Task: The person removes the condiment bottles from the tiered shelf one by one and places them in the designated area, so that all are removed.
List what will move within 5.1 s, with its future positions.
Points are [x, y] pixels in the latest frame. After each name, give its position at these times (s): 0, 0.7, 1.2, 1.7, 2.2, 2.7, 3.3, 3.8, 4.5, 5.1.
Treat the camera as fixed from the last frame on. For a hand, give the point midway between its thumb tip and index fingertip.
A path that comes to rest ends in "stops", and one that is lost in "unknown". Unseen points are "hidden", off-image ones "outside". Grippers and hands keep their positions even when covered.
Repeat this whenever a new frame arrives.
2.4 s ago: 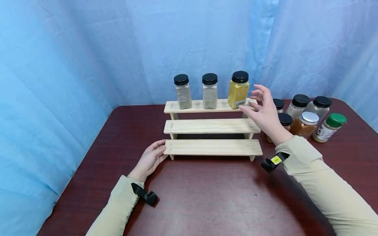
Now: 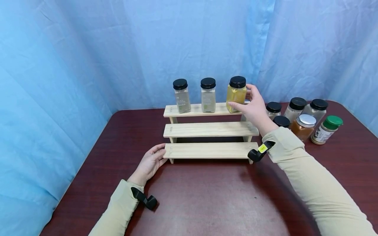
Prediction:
black-lidded jar of yellow powder: [236, 94] [242, 101] [248, 115] [262, 132] [280, 143] [285, 148] [283, 151] [283, 151] stops
right hand: [238, 94] [242, 99] [249, 113] [262, 131] [279, 141] [284, 146] [284, 149] [284, 149] [284, 148] [300, 138]

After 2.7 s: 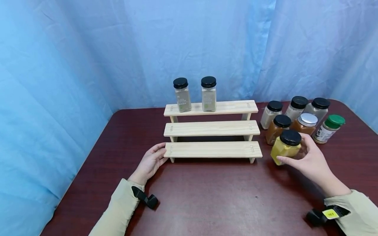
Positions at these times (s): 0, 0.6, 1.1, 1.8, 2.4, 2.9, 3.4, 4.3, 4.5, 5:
right hand: [285, 145] [285, 149] [285, 148] [285, 148] [301, 137] [298, 126] [253, 122] [226, 96] [222, 92] [220, 94]

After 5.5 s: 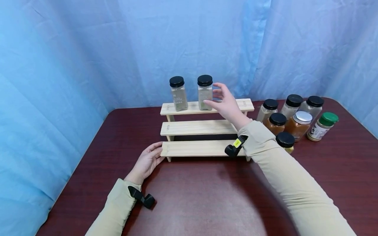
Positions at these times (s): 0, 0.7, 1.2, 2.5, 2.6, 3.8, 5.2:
black-lidded jar of off-white powder: [205, 92] [205, 93] [205, 94] [225, 117] [228, 120] [305, 133] [315, 149]
right hand: [212, 92] [210, 93] [210, 94] [228, 114] [230, 117] [307, 131] [313, 147]

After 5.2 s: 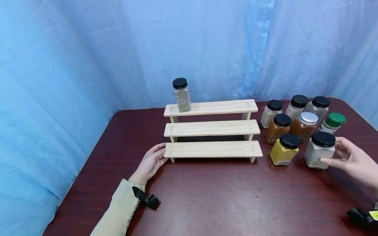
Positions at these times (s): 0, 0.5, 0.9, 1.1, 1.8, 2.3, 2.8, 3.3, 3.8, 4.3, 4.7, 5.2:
right hand: [319, 148] [318, 145] [319, 146] [319, 147] [330, 140] [337, 133] [323, 131] [273, 128] [229, 111] [198, 94] [184, 90] [180, 93]

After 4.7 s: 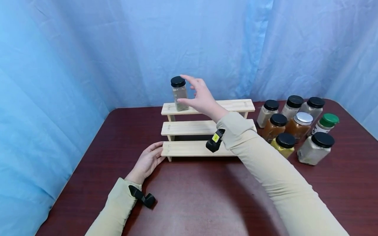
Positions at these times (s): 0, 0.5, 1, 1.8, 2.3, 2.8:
black-lidded jar of grey-beige powder: [180, 93] [180, 93] [180, 94] [189, 106] [201, 119] [215, 125]
right hand: [182, 88] [178, 91] [179, 91] [191, 103] [207, 118] [221, 123]

